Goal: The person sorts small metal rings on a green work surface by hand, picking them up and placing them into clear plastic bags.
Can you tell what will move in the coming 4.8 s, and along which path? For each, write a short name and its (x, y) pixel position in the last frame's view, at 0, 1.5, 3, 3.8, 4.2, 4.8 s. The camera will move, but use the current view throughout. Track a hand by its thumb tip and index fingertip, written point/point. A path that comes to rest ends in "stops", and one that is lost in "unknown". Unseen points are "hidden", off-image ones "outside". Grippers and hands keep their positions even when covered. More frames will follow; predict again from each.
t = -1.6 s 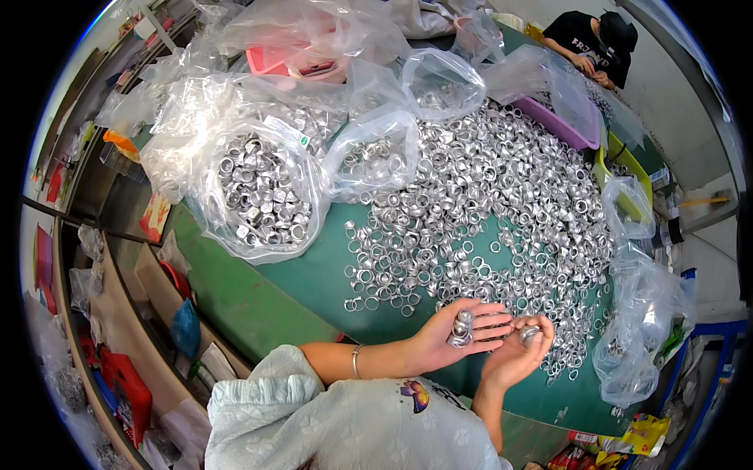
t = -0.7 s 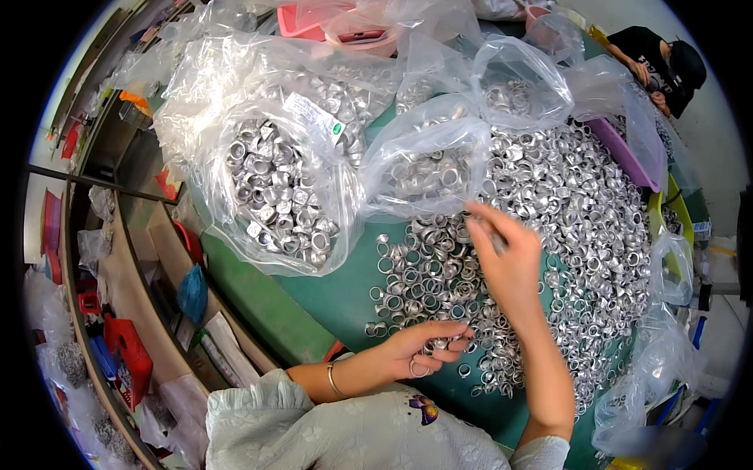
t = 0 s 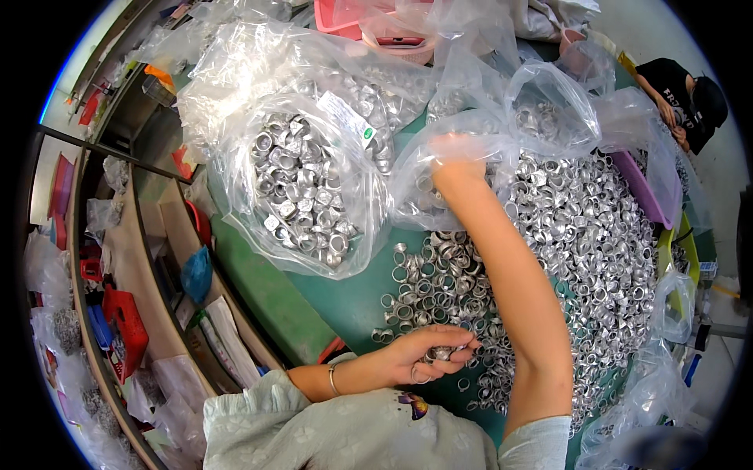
handful of silver rings: (441, 352) (446, 349) (564, 395) (667, 319) hidden hidden
left hand: (464, 331)/(472, 345) (452, 306)/(478, 328) (450, 239)/(455, 206) (571, 407)/(595, 403) unknown
right hand: (436, 161)/(434, 158) (490, 332)/(484, 319) (581, 389)/(576, 376) (679, 317)/(672, 304) (615, 366)/(625, 347) (638, 309)/(649, 305)

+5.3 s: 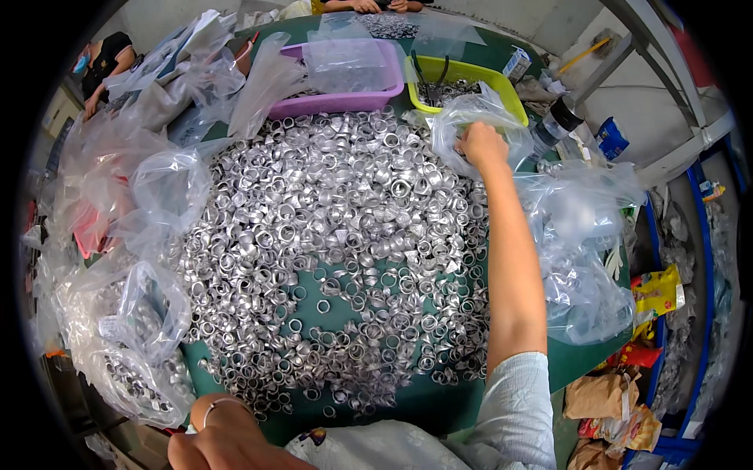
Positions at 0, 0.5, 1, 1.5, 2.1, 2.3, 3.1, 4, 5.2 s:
silver ring: hidden (481, 142) (473, 207) hidden hidden hidden hidden hidden hidden
silver ring: hidden hidden hidden hidden hidden (489, 153) (488, 212) hidden hidden
left hand: outside outside outside outside outside outside outside (376, 275)/(384, 253) (363, 285)/(371, 266)
right hand: (470, 141)/(474, 140) (478, 148)/(482, 147) (486, 215)/(474, 206) (497, 159)/(493, 155) (482, 138)/(482, 138) (492, 157)/(488, 148) (486, 220)/(489, 210) (466, 151)/(470, 141) (489, 163)/(483, 153)

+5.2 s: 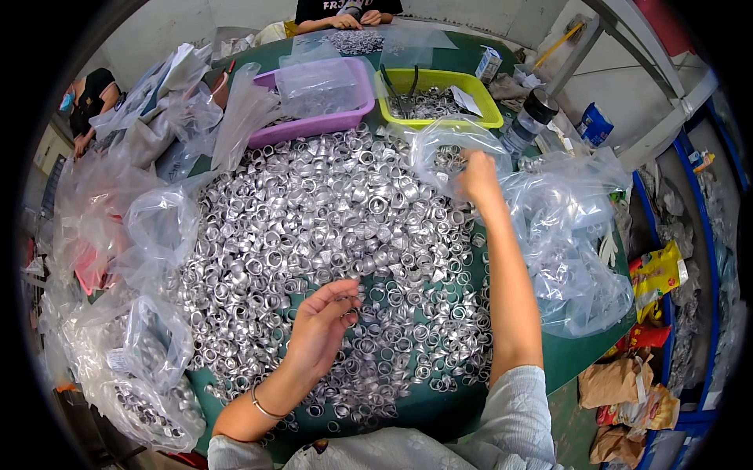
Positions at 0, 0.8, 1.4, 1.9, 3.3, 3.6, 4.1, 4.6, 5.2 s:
small bunch of silver rings: hidden hidden hidden hidden (246, 406) (244, 413) (232, 410) (204, 412) (198, 431)
silver ring: hidden hidden hidden hidden hidden hidden hidden (184, 375) (208, 408)
left hand: (348, 303)/(354, 284) (355, 288)/(368, 275) (363, 304)/(374, 286) (360, 308)/(370, 290) (248, 407)/(236, 384) (248, 412)/(236, 396) (238, 415)/(227, 395) (209, 419)/(194, 395) (203, 440)/(185, 404)
right hand: (464, 167)/(457, 158) (417, 236)/(419, 231) (429, 166)/(432, 155) (428, 209)/(432, 178) (340, 394)/(323, 387) (176, 328)/(170, 322) (188, 303)/(190, 293) (191, 384)/(187, 379) (219, 418)/(210, 412)

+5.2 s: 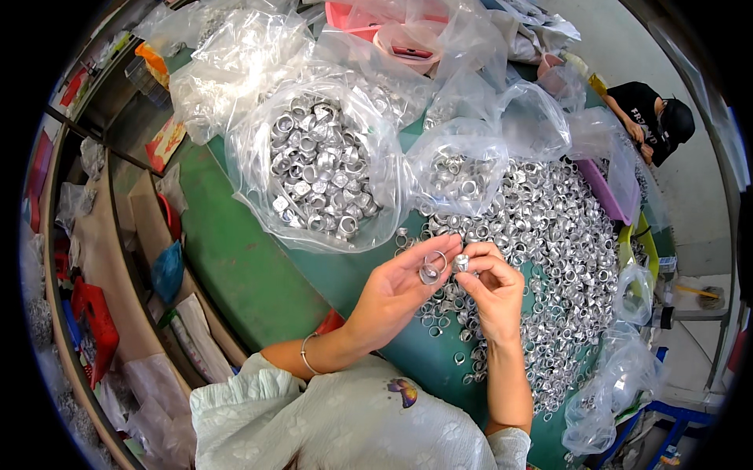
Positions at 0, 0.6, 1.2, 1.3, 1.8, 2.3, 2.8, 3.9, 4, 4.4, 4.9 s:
silver ring: (460, 263) (455, 279) hidden hidden hidden hidden hidden hidden hidden hidden hidden
silver ring: hidden hidden hidden hidden hidden (447, 340) (446, 362) hidden hidden hidden hidden
silver ring: hidden hidden hidden hidden hidden (485, 374) (468, 381) hidden hidden hidden hidden
left hand: (440, 283)/(448, 237) (437, 281)/(459, 261) (455, 156)/(430, 129) (463, 200)/(454, 163) (450, 339)/(462, 333) (440, 349)/(442, 343) (438, 370)/(443, 364) (454, 350)/(468, 348) (462, 348)/(474, 347) (478, 360)/(490, 350) (392, 241)/(387, 218)
right hand: (455, 279)/(460, 268) (458, 293)/(460, 279) (480, 367)/(501, 347) (464, 378)/(488, 355) (486, 374)/(496, 359) (485, 379)/(484, 374) (457, 378)/(461, 366) (502, 365)/(509, 360) (500, 351)/(507, 346) (521, 362)/(520, 359) (483, 371)/(483, 364)

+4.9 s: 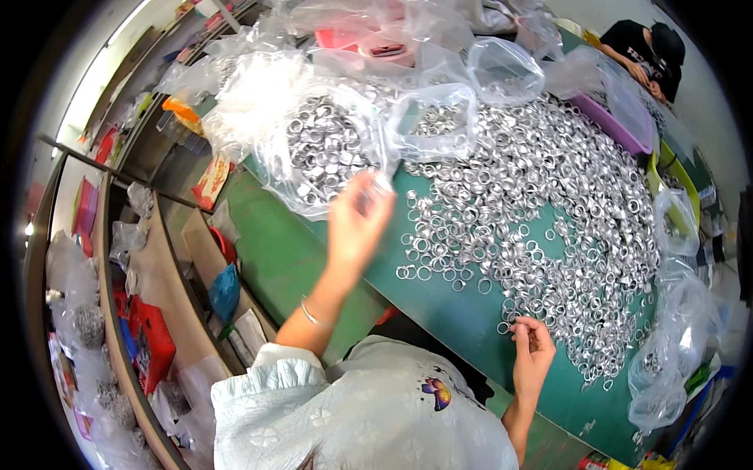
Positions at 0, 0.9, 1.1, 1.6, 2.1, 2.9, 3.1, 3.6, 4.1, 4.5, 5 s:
left hand: (390, 194)/(383, 177) (500, 261)/(512, 248) (513, 238)/(518, 232) (308, 146)/(303, 137) (454, 219)/(466, 210) (560, 272)/(568, 268) (560, 267)/(566, 261) (558, 249)/(560, 251) (546, 252)/(551, 255) (557, 249)/(566, 248) (539, 260)/(546, 252)
right hand: (519, 325)/(518, 318) (531, 328)/(540, 305) (536, 323)/(544, 305) (526, 317)/(560, 299) (544, 313)/(566, 302) (577, 332)/(599, 321) (550, 328)/(579, 315) (559, 352)/(569, 344) (577, 303)/(585, 290) (571, 298)/(583, 286) (565, 306)/(581, 285)

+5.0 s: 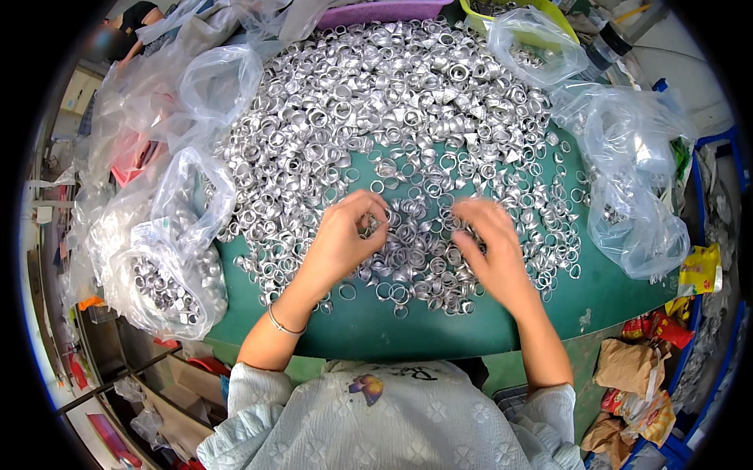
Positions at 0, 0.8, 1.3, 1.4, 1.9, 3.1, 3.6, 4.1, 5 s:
silver ring: hidden hidden hidden hidden hidden hidden hidden (394, 289) (368, 337)
left hand: (383, 226)/(383, 213) (382, 236)/(380, 220) (390, 221)/(391, 218) (395, 224)/(396, 221) (384, 227)/(392, 222) (384, 294)/(397, 317) (382, 313)/(399, 302) (396, 299)/(407, 278) (373, 316)/(392, 321)
right hand: (449, 249)/(454, 212) (457, 285)/(453, 261) (480, 238)/(482, 226) (455, 219)/(459, 211) (434, 210)/(431, 210) (384, 245)/(377, 239) (416, 260)/(415, 253) (404, 299)/(403, 295) (392, 297)/(389, 278)

